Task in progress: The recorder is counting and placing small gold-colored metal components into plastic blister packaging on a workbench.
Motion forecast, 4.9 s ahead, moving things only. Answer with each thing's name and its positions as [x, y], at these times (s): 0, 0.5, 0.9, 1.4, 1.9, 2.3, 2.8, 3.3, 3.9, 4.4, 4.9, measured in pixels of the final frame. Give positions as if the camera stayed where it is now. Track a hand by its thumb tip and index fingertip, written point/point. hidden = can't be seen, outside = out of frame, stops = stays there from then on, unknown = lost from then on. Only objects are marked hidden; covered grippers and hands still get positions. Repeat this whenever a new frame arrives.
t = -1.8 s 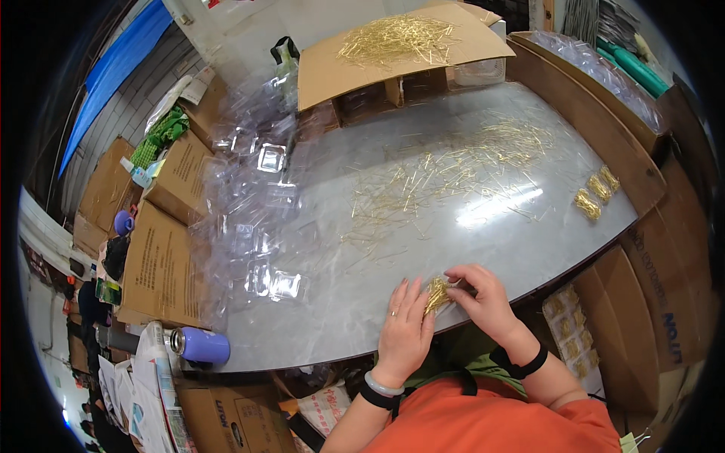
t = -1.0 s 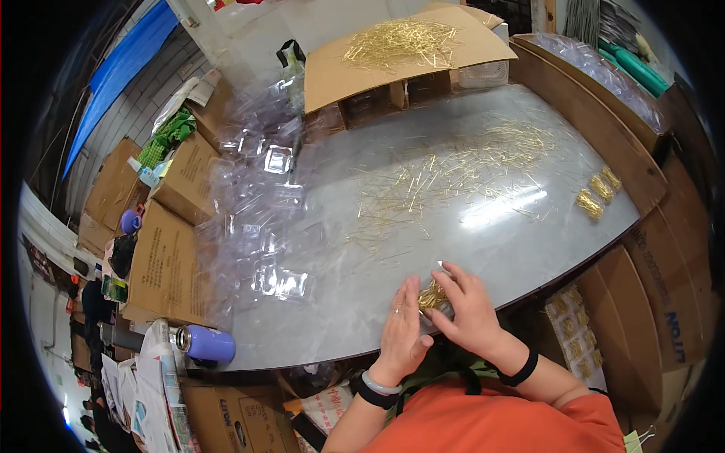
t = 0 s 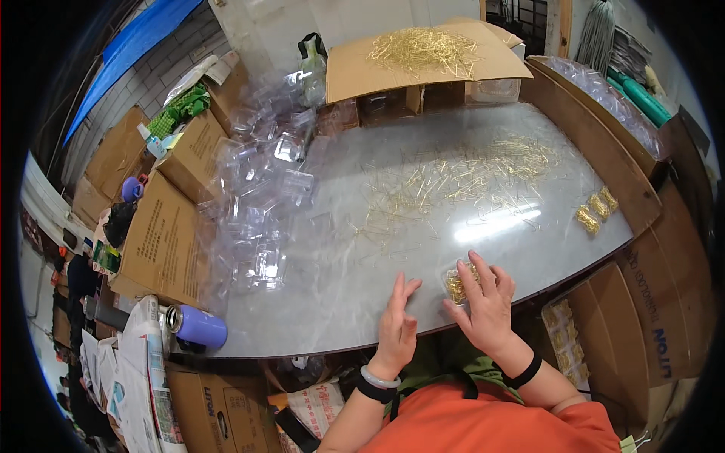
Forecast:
clear blister pack of gold pins: [460, 283] [453, 290] [457, 292] [463, 297] [460, 299] [455, 297] [464, 289] [461, 287] [457, 284] [446, 294] [448, 291]
left hand: [412, 321]/[398, 271] [433, 306]/[415, 276] [444, 306]/[434, 275] [462, 307]/[453, 280] [458, 318]/[445, 295] [460, 314]/[445, 291] [463, 311]/[452, 284] [463, 306]/[448, 278] [457, 306]/[445, 278] [454, 324]/[419, 266] [439, 309]/[402, 262]
right hand: [449, 302]/[458, 268] [449, 308]/[460, 273] [454, 302]/[463, 270] [478, 295]/[478, 264] [481, 293]/[477, 273] [474, 284]/[470, 273] [474, 277]/[474, 272] [469, 275]/[468, 269] [466, 289]/[468, 263] [453, 314]/[451, 274] [444, 311]/[442, 278]

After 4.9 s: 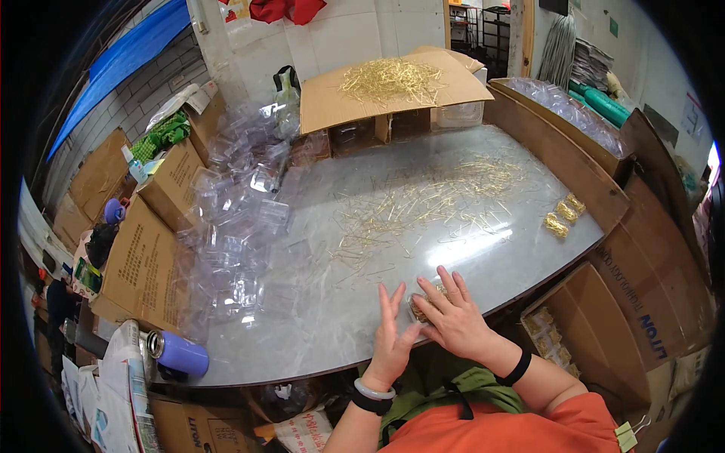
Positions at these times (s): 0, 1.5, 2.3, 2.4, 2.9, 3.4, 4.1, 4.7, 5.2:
clear blister pack of gold pins: [427, 306] [542, 244] [546, 251] [561, 260] [582, 386] [535, 437] [541, 430] stops
clear blister pack of gold pins: [556, 225] [556, 225] [561, 234] [576, 240] [595, 368] [547, 425] [558, 416] stops
left hand: [419, 322]/[380, 282] [418, 324]/[395, 290] [410, 324]/[392, 289] [407, 322]/[391, 288] [389, 316]/[368, 286] [378, 313]/[372, 295] [389, 318]/[377, 291] [414, 325]/[402, 297] [418, 327]/[408, 300]
right hand: [425, 326]/[419, 293] [561, 237]/[558, 244] [560, 250]/[560, 255] [573, 258]/[574, 264] [589, 387]/[588, 392] [544, 437]/[542, 441] [582, 373]/[579, 375] [570, 215]/[570, 218] [574, 214]/[573, 216]

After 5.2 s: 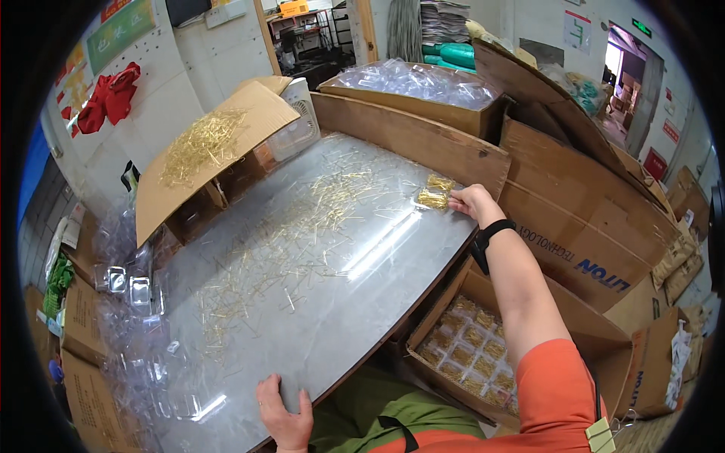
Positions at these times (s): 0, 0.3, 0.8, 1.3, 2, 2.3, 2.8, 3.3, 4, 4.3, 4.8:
clear blister pack of gold pins: [433, 199] [439, 206] [519, 287] [538, 373] [534, 374] [534, 374] hidden hidden hidden hidden hidden
clear blister pack of gold pins: [441, 183] [446, 188] [521, 257] [545, 355] [542, 358] [542, 358] hidden hidden hidden hidden hidden
bunch of loose gold pins: [224, 300] [224, 300] [224, 300] [224, 300] [224, 300] [224, 300] [224, 300] [231, 324] [256, 362] [253, 369] [263, 385]
left hand: [299, 395]/[275, 377] [300, 395]/[277, 378] [286, 394]/[266, 375] [290, 384]/[266, 370] [275, 384]/[257, 377] [280, 393]/[261, 375] [312, 393]/[285, 376] [270, 408]/[232, 398] [282, 405]/[234, 386] [287, 404]/[247, 378] [288, 409]/[246, 382]
right hand: [450, 191]/[449, 194] [456, 195]/[455, 202] [533, 272]/[532, 280] [549, 365]/[548, 370] [544, 369]/[542, 375] [547, 316]/[543, 322] [307, 289]/[302, 282] [218, 347]/[209, 322] [300, 364]/[284, 348] [286, 381]/[272, 375] [294, 403]/[265, 380]

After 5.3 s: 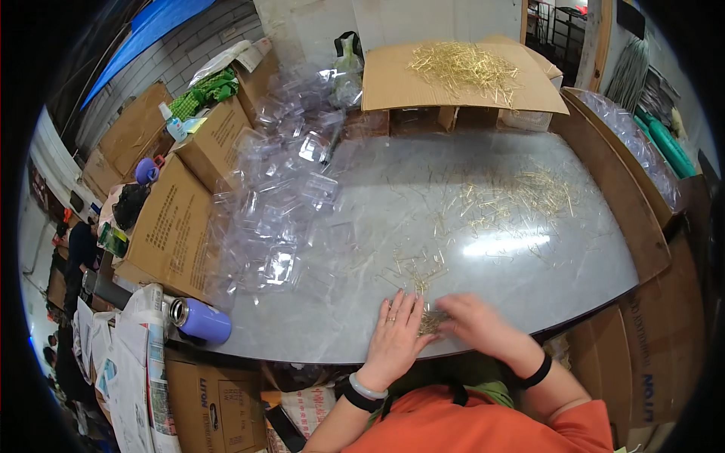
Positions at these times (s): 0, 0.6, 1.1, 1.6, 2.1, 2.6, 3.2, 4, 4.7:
bunch of loose gold pins: [428, 315] [422, 312] [420, 315] [429, 322] [449, 320] [428, 330] [428, 320] [453, 318] [458, 314]
left hand: [432, 336]/[420, 299] [434, 331]/[399, 292] [436, 330]/[385, 290] [437, 339]/[412, 293] [439, 340]/[437, 301] [426, 347]/[415, 292] [417, 342]/[413, 309] [441, 334]/[437, 297] [445, 336]/[443, 300]
right hand: [443, 327]/[444, 301] [424, 306]/[419, 280] [410, 253]/[404, 245] [450, 325]/[434, 300] [455, 346]/[463, 297] [432, 351]/[428, 307] [433, 335]/[430, 304] [460, 332]/[452, 301] [468, 331]/[468, 282]

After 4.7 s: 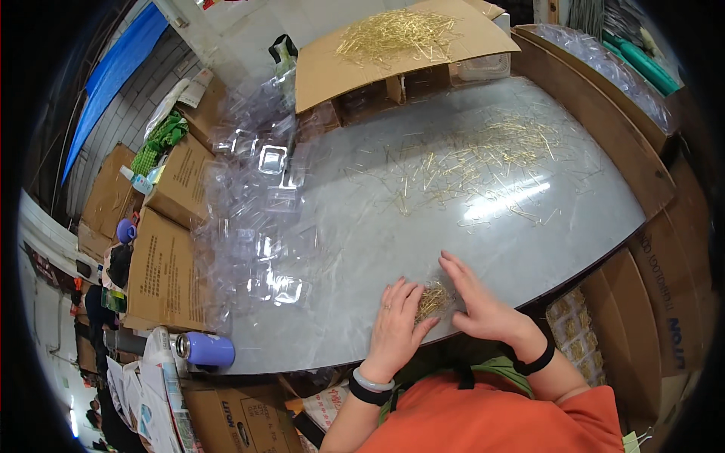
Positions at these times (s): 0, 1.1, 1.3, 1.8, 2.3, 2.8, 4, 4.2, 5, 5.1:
bunch of loose gold pins: [432, 299] [416, 310] [418, 311] [418, 307] [415, 310] [414, 307] [399, 356] [407, 322] [415, 311] [414, 309]
clear plastic blister shell: hidden hidden hidden hidden [285, 290] [357, 328] [398, 350] [404, 314] [422, 309] [421, 308]
left hand: [433, 320]/[421, 284] [402, 329]/[385, 288] [407, 326]/[399, 291] [325, 302]/[299, 273] [311, 305]/[294, 282] [337, 318]/[344, 297] [373, 331]/[398, 325] [387, 301]/[387, 303] [423, 330]/[401, 293] [426, 330]/[405, 293]
right hand: [455, 311]/[441, 260] [430, 324]/[418, 295] [433, 324]/[418, 300] [437, 313]/[422, 290] [435, 315]/[420, 298] [437, 314]/[420, 294] [412, 363]/[394, 350] [413, 330]/[399, 318] [443, 318]/[432, 284] [441, 313]/[433, 289]

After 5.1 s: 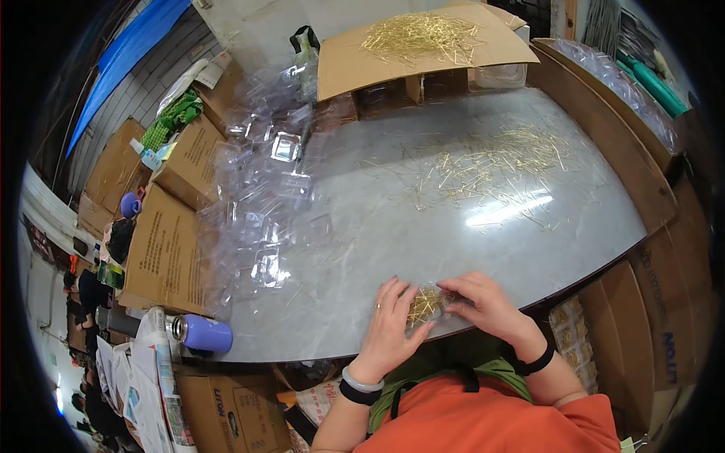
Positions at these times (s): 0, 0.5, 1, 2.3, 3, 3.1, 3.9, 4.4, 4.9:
left hand: [432, 326]/[414, 288] [427, 317]/[420, 293] [425, 322]/[423, 295] [431, 322]/[423, 300] [430, 319]/[418, 298] [429, 319]/[418, 299] [437, 328]/[422, 299] [439, 327]/[423, 300] [437, 323]/[413, 291]
right hand: [449, 310]/[442, 285] [450, 304]/[446, 285] [440, 310]/[436, 297] [443, 314]/[440, 288] [431, 338]/[437, 304] [433, 331]/[435, 301] [444, 308]/[439, 299] [444, 314]/[435, 300] [460, 294]/[459, 283]

